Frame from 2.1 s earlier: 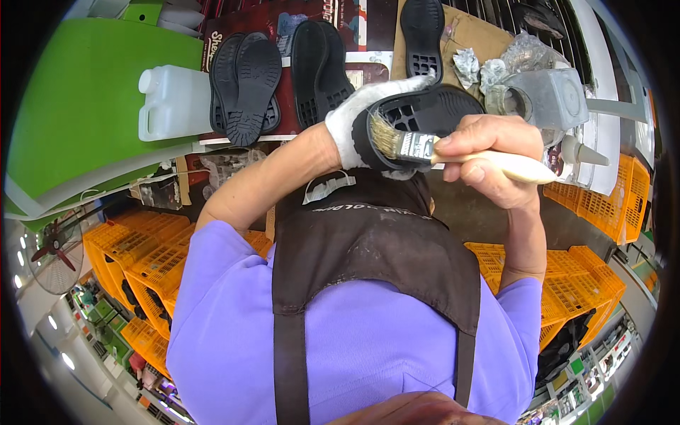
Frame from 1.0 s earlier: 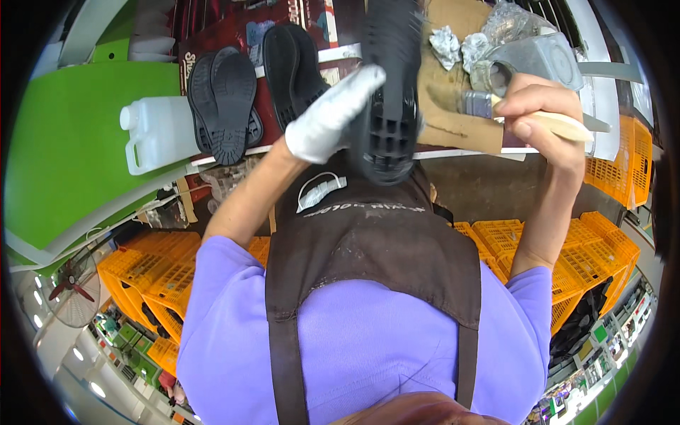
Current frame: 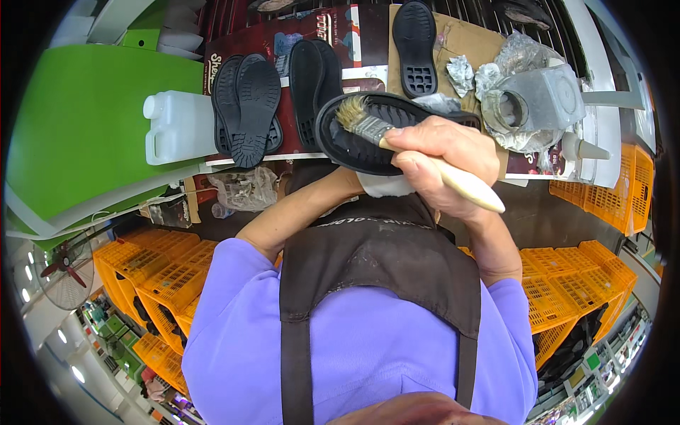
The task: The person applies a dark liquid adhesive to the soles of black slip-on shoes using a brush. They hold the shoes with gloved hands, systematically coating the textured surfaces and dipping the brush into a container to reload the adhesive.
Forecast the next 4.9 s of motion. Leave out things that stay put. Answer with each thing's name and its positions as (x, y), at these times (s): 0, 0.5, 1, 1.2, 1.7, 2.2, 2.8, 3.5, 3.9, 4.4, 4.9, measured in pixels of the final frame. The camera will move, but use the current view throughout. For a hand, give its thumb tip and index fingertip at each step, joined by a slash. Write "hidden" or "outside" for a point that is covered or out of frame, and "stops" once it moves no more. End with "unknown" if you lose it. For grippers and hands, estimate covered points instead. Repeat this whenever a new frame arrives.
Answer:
wooden-handled paintbrush: (414, 152) (434, 98) (443, 100) (443, 116) (443, 108) (434, 146) (441, 112) (430, 146) (483, 119) (560, 167) (521, 155)
black rubber shoe sole: (395, 133) (409, 142) (397, 123) (389, 114) (391, 107) (385, 105) (374, 90) (352, 65) (383, 85) hidden hidden
left hand: (426, 158)/(436, 139) (421, 194)/(436, 170) (393, 156)/(409, 139) (365, 118)/(402, 122) (364, 103)/(400, 114) (350, 100)/(389, 107) (348, 88)/(383, 93) (350, 90)/(357, 62) (359, 89)/(395, 86) unknown
right hand: (391, 158)/(397, 140) (420, 103)/(412, 97) (436, 97)/(426, 102) (439, 113)/(429, 116) (437, 107)/(426, 106) (429, 161)/(413, 152) (430, 117)/(419, 100) (411, 142)/(402, 143) (498, 110)/(480, 109) (575, 170)/(565, 164) (530, 152)/(519, 150)

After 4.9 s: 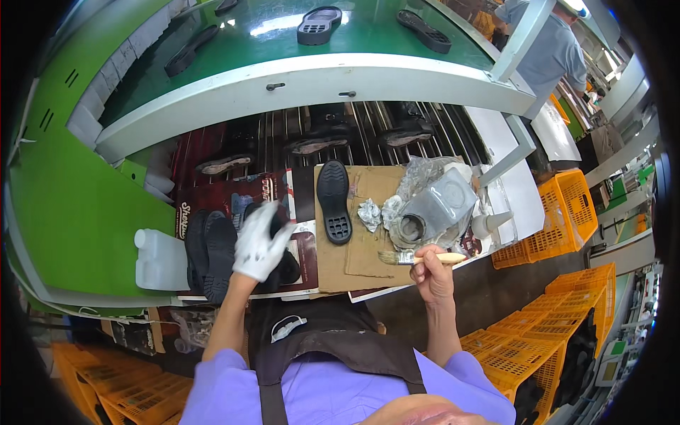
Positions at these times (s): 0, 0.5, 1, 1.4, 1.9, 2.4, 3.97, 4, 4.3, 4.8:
wooden-handled paintbrush: (422, 258) (410, 256) (436, 243) (425, 233) (440, 247) (433, 259) (359, 276) (358, 276) (354, 277) (361, 272)
black rubber shoe sole: (266, 246) (260, 239) (212, 255) (267, 250) (327, 239) (340, 239) (336, 255) (337, 255) (345, 258) (344, 267)
left hand: (291, 228)/(273, 206) (284, 260)/(254, 244) (249, 258)/(211, 238) (250, 239)/(274, 256) (302, 232)/(335, 229) (347, 265)/(351, 234) (353, 259)/(352, 230) (354, 261)/(353, 231) (364, 267)/(365, 243) (372, 299)/(374, 284)
right hand: (428, 253)/(420, 255) (415, 249)/(407, 252) (430, 241)/(429, 237) (416, 230)/(419, 230) (432, 241)/(431, 241) (430, 265)/(426, 255) (348, 294)/(354, 264) (346, 294)/(352, 264) (347, 293)/(347, 266) (352, 280)/(351, 263)

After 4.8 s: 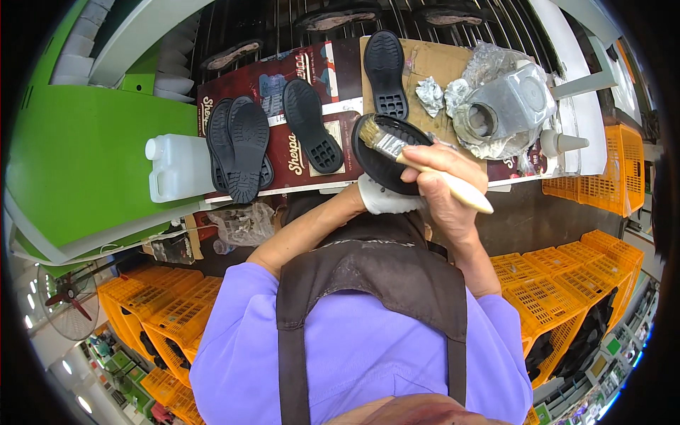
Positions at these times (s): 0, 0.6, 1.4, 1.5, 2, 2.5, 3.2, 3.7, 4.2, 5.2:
wooden-handled paintbrush: (423, 168) (440, 126) (428, 143) (425, 151) (414, 172) (408, 172) (445, 176) (464, 168) (383, 178) (421, 130)
black rubber shoe sole: (397, 157) (411, 169) (389, 144) (384, 138) (372, 130) (387, 160) (379, 175) (338, 130) (378, 147) (365, 136)
left hand: (426, 202)/(431, 183) (404, 219)/(422, 194) (357, 134)/(393, 141) (352, 128)/(388, 132) (347, 114)/(372, 112) (375, 130)/(399, 140) (381, 138)/(398, 169) (398, 137)/(376, 91) (400, 171)/(402, 151) (325, 127)/(376, 134)
right hand: (411, 178)/(411, 153) (439, 126)/(425, 117) (424, 140)/(411, 135) (418, 147)/(407, 140) (406, 174)/(395, 164) (411, 185)/(394, 174) (451, 191)/(435, 186) (476, 194)/(462, 152) (367, 191)/(366, 175) (411, 139)/(406, 128)

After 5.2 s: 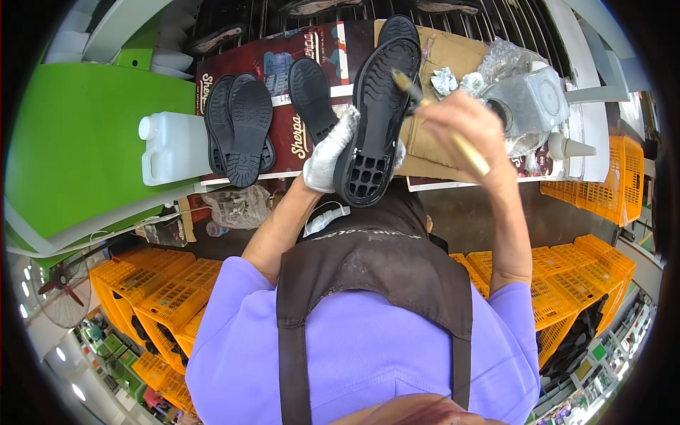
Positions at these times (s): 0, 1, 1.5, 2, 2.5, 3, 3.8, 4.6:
wooden-handled paintbrush: (441, 121) (419, 171) (453, 107) (444, 129) (449, 148) (458, 110) (427, 160) (450, 121)
black rubber shoe sole: (378, 122) (377, 126) (379, 140) (381, 115) (347, 78) (357, 179) (360, 149) (382, 138)
left hand: (336, 110)/(390, 121) (346, 103)/(385, 111) (362, 118)/(396, 130) (384, 128)/(391, 108) (375, 113)/(366, 69) (387, 137)/(389, 108) (368, 112)/(374, 89) (338, 111)/(396, 131)
right hand: (429, 130)/(425, 118) (416, 177)/(402, 166) (444, 110)/(443, 98) (424, 122)/(422, 127) (429, 144)/(430, 144) (440, 88)/(433, 112) (448, 114)/(425, 149) (444, 121)/(437, 108)

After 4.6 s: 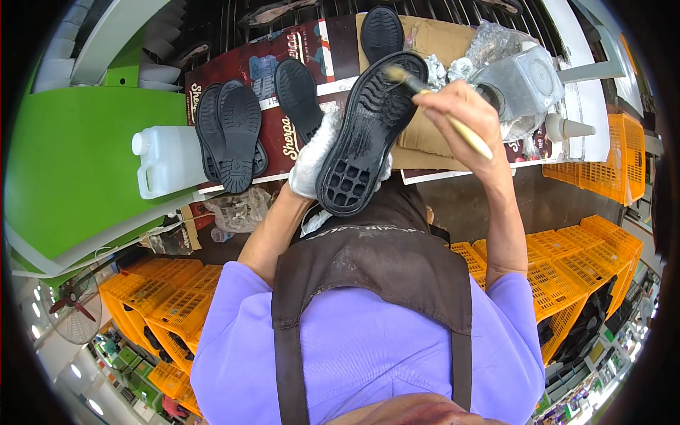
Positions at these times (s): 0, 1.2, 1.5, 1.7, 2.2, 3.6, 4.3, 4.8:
wooden-handled paintbrush: (438, 109) (434, 159) (404, 158) (446, 79) (450, 49) (463, 45) (444, 62) (451, 62)
black rubber shoe sole: (370, 133) (351, 125) (349, 132) (344, 132) (357, 137) (347, 135) (353, 147) (358, 146)
crumpled white rag: (433, 71) (433, 71) (433, 71) (433, 71) (422, 59) (427, 58) (429, 76) (434, 85)
left hand: (323, 109)/(384, 124) (315, 120)/(357, 133) (307, 120)/(356, 122) (303, 121)/(355, 127) (319, 125)/(366, 133) (300, 122)/(360, 132) (309, 126)/(370, 141) (312, 129)/(371, 146)
right hand: (432, 110)/(423, 98) (418, 167)/(412, 155) (393, 154)/(382, 144) (428, 76)/(422, 63) (427, 57)/(428, 47) (425, 47)/(434, 39) (410, 80)/(413, 70) (419, 75)/(420, 64)

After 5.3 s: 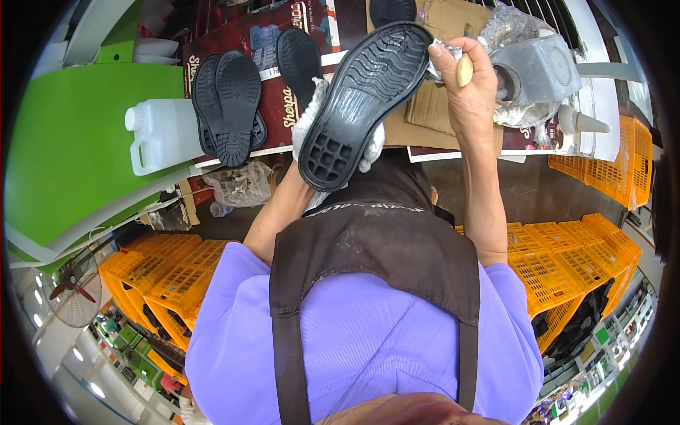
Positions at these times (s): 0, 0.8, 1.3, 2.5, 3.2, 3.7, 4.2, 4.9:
wooden-handled paintbrush: (467, 53) (483, 57) (396, 122) (512, 99) (499, 111) (516, 110) (515, 98) (538, 111)
black rubber shoe sole: (361, 104) (347, 80) (351, 83) outside hidden hidden hidden hidden
crumpled white rag: (444, 62) (442, 47) stops
left hand: (310, 85)/(379, 103) (303, 67)/(356, 62) (311, 61)/(358, 51) outside (415, 69)/(417, 49) (349, 108)/(292, 70) (323, 99)/(283, 77) (263, 80)/(302, 69)
right hand: (433, 47)/(441, 44) (459, 45)/(470, 27) (377, 141)/(380, 116) (539, 106)/(512, 93) (501, 116)/(497, 97) (513, 109)/(511, 99) (507, 88)/(509, 91) (531, 101)/(530, 104)

